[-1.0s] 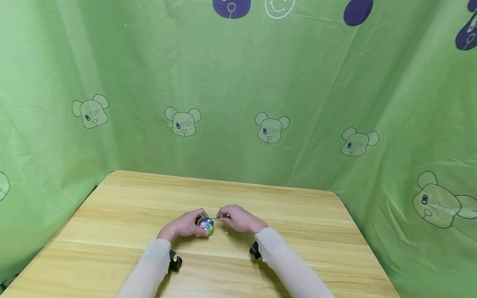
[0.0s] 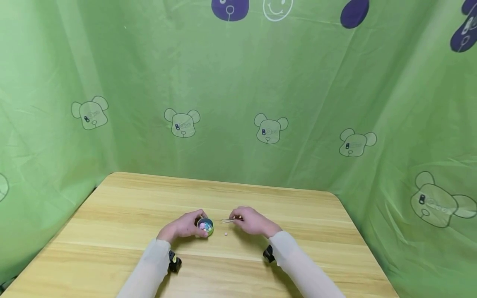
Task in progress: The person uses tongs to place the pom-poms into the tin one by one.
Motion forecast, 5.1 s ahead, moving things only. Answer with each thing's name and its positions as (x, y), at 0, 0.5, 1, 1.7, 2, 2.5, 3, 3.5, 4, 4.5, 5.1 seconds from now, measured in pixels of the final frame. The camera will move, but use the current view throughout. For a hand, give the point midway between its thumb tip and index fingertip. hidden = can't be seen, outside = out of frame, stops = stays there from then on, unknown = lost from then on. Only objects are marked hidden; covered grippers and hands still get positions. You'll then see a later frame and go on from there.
small metal tongs: (230, 220) (237, 225) (235, 231) (234, 232) (235, 232) (234, 231) (236, 229) (235, 230) (234, 227) (233, 222) (227, 219)
small pale pink pom-pom: (226, 234) (226, 234) (226, 234) (226, 234) (226, 234) (226, 234) (226, 234) (227, 233) (226, 228) (225, 224) (219, 221)
right hand: (243, 220) (249, 224) (250, 230) (248, 231) (248, 231) (247, 229) (248, 228) (249, 229) (249, 226) (248, 222) (243, 218)

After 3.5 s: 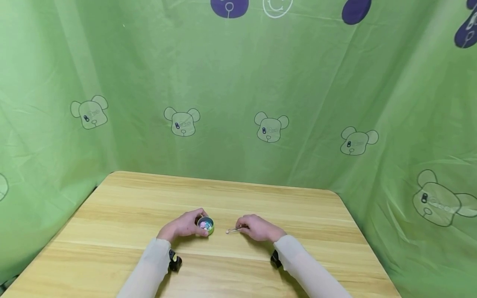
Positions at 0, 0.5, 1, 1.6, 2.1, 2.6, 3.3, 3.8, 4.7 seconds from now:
small metal tongs: (236, 229) (235, 226) (234, 221) (228, 218) (222, 218) (217, 218) (218, 219) (218, 221) (222, 218)
small pale pink pom-pom: (227, 232) (226, 227) (225, 223) (219, 220) (214, 218) (209, 220) (209, 221) hidden hidden
right hand: (249, 228) (249, 225) (248, 221) (243, 217) (236, 216) (232, 216) (230, 218) (230, 219) (237, 217)

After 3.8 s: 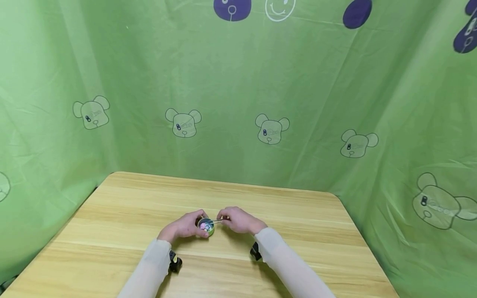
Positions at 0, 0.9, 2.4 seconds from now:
small metal tongs: (218, 222) (222, 219) (243, 221)
right hand: (231, 220) (237, 218) (256, 222)

